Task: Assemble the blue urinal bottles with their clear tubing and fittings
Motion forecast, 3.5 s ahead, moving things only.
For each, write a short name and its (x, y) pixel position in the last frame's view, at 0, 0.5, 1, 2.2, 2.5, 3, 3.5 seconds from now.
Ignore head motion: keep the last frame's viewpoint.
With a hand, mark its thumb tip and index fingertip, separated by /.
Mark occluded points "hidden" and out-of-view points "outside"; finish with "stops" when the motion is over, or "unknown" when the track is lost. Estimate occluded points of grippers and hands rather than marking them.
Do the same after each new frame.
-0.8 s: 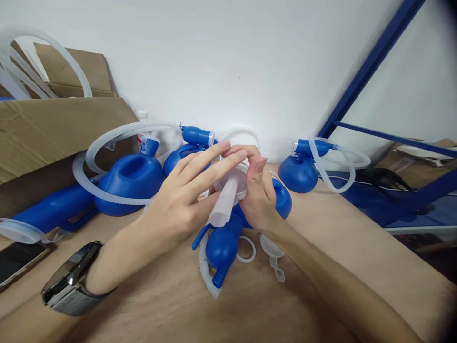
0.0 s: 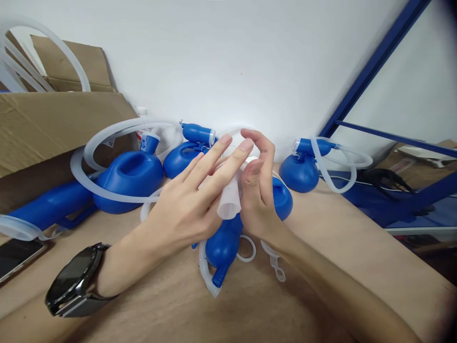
clear funnel cap with spout: (236, 183) (229, 176) (231, 171) (226, 173) (227, 173) (225, 172) (219, 174)
clear corrugated hose: (149, 203) (150, 202) (152, 202) (147, 203) (149, 204) (153, 203) (178, 232)
left hand: (229, 189)/(262, 166) (223, 185)/(244, 157) (218, 187)/(232, 178) (213, 186)/(232, 169) (212, 185)/(224, 171) (214, 182)/(222, 170) (202, 168)/(213, 163)
right hand: (237, 155)/(235, 128) (225, 161)/(227, 133) (234, 166)/(228, 139) (236, 164)/(229, 149) (229, 176)/(228, 152) (229, 169)/(227, 150) (241, 145)/(215, 143)

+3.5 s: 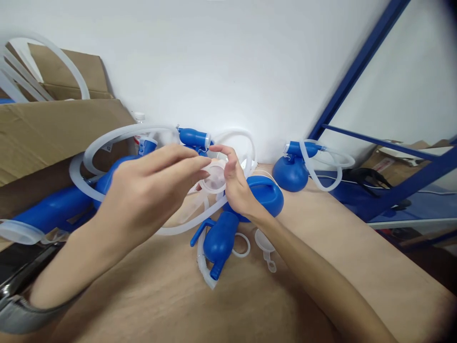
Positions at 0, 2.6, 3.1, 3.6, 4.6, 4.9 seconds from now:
clear funnel cap with spout: (214, 176) (201, 204) (203, 202) (204, 201) (166, 141) (175, 159)
clear corrugated hose: (179, 229) (168, 260) (175, 259) (180, 257) (156, 247) (160, 262)
white plastic ring: hidden hidden hidden (205, 197) (166, 189) (205, 223)
left hand: (199, 172)/(209, 167) (187, 188)/(180, 202) (193, 191)/(190, 198) (188, 189)/(196, 193) (171, 174)/(184, 183) (216, 213)/(221, 215)
right hand: (233, 152)/(211, 148) (190, 155)/(181, 176) (196, 156)/(183, 170) unknown

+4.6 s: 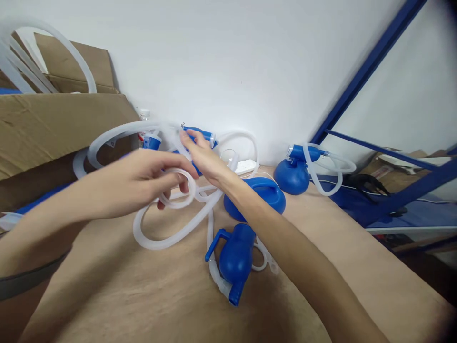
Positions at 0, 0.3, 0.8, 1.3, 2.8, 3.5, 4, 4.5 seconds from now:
small blue receiver with handle: (236, 256) (236, 256) (236, 256) (235, 249) (269, 245) (241, 241) (240, 243) (230, 223)
clear funnel cap with spout: (174, 139) (183, 152) (205, 184) (238, 231) stops
clear corrugated hose: (161, 245) (215, 277) stops
white plastic ring: (176, 188) (214, 223) (205, 197) hidden (213, 259) (195, 222) (203, 227) (188, 217)
left hand: (182, 173)/(193, 183) (225, 214)/(228, 216) (211, 190)/(208, 193) unknown
right hand: (180, 131)/(185, 130) (207, 90)/(194, 136) (251, 227)/(244, 220) (223, 240)/(232, 227) (251, 255)/(232, 187) (232, 221)/(217, 222) (229, 214)/(218, 213) (263, 231)/(237, 197)

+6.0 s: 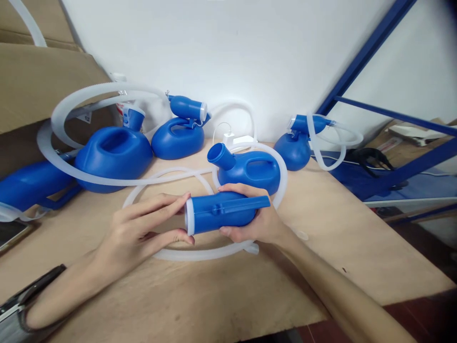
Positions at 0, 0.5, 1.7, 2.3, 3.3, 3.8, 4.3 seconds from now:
small blue receiver with handle: (224, 212) (223, 201) (173, 212) hidden (188, 204) stops
white plastic ring: (190, 216) (192, 202) (168, 187) hidden hidden hidden hidden
white plastic ring: hidden hidden (248, 229) (231, 191) (217, 151) (214, 155) hidden
left hand: (192, 235)/(198, 195) (196, 225)/(192, 181) (179, 184)/(178, 188) (214, 204)/(231, 183) (222, 155)/(223, 141) (222, 166)/(222, 157) (241, 129)/(234, 156)
right hand: (217, 234)/(217, 193) (218, 217)/(216, 184) (248, 235)/(245, 223) (228, 186)/(227, 177) (260, 165)/(267, 152) (259, 166)/(266, 152) (257, 168)/(263, 153)

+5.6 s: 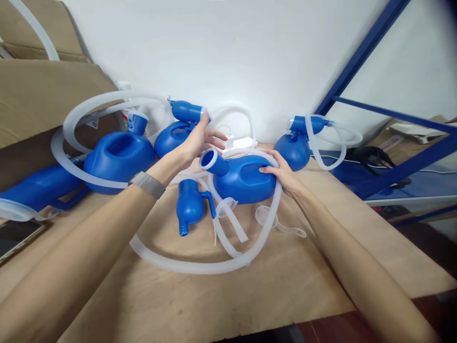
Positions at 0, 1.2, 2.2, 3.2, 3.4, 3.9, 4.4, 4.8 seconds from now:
small blue receiver with handle: (190, 203) (190, 203) (190, 203) (177, 197) (176, 194) (213, 201) (207, 202) (200, 205)
white plastic ring: hidden hidden hidden (165, 179) (155, 175) (187, 190) (180, 202) (173, 214)
clear lid with strap: (266, 216) (266, 216) (300, 198) (144, 172) (151, 175) (182, 191) (173, 203) (168, 217)
left hand: (215, 112)/(230, 145) (223, 214)/(229, 202) (211, 194)/(222, 175) (153, 162)/(155, 172) (161, 170)/(168, 174) (194, 202)/(197, 176) (192, 210)/(196, 170) (184, 216)/(193, 187)
right hand: (258, 169)/(262, 154) (284, 150)/(282, 144) (326, 198)/(313, 198) (170, 216)/(176, 184) (183, 211)/(176, 179) (220, 216)/(205, 204) (220, 213)/(203, 206) (229, 201)/(218, 182)

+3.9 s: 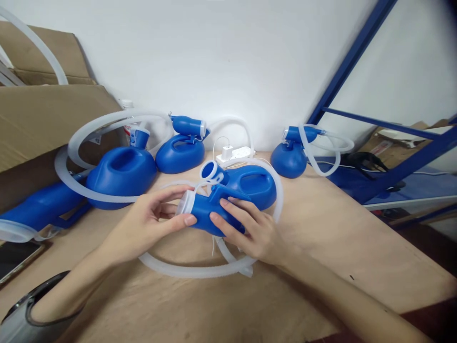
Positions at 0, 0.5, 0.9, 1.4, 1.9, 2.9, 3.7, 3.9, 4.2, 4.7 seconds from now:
small blue receiver with handle: (216, 212) (211, 214) (205, 218) (204, 224) (204, 226) (201, 220) (165, 198) stops
white plastic ring: (191, 203) (184, 215) (179, 229) (183, 237) (184, 239) (178, 231) hidden hidden hidden hidden
clear lid with strap: (186, 204) (178, 216) (173, 231) (176, 240) (176, 241) (169, 234) (140, 189) (137, 188) stops
left hand: (199, 215)/(200, 188) (197, 223)/(200, 183) (190, 230)/(198, 200) (190, 235)/(198, 211) (188, 234)/(199, 217) (185, 230)/(198, 210) (154, 180)/(156, 182) (153, 179)/(152, 181) stops
right hand: (224, 228)/(209, 216) (224, 225)/(208, 219) (234, 213)/(222, 195) (198, 197)/(191, 204) (207, 205)/(193, 201) (203, 207)/(193, 188) (232, 215)/(216, 212) (232, 214)/(218, 209) (235, 217)/(217, 215) (224, 245)/(204, 240)

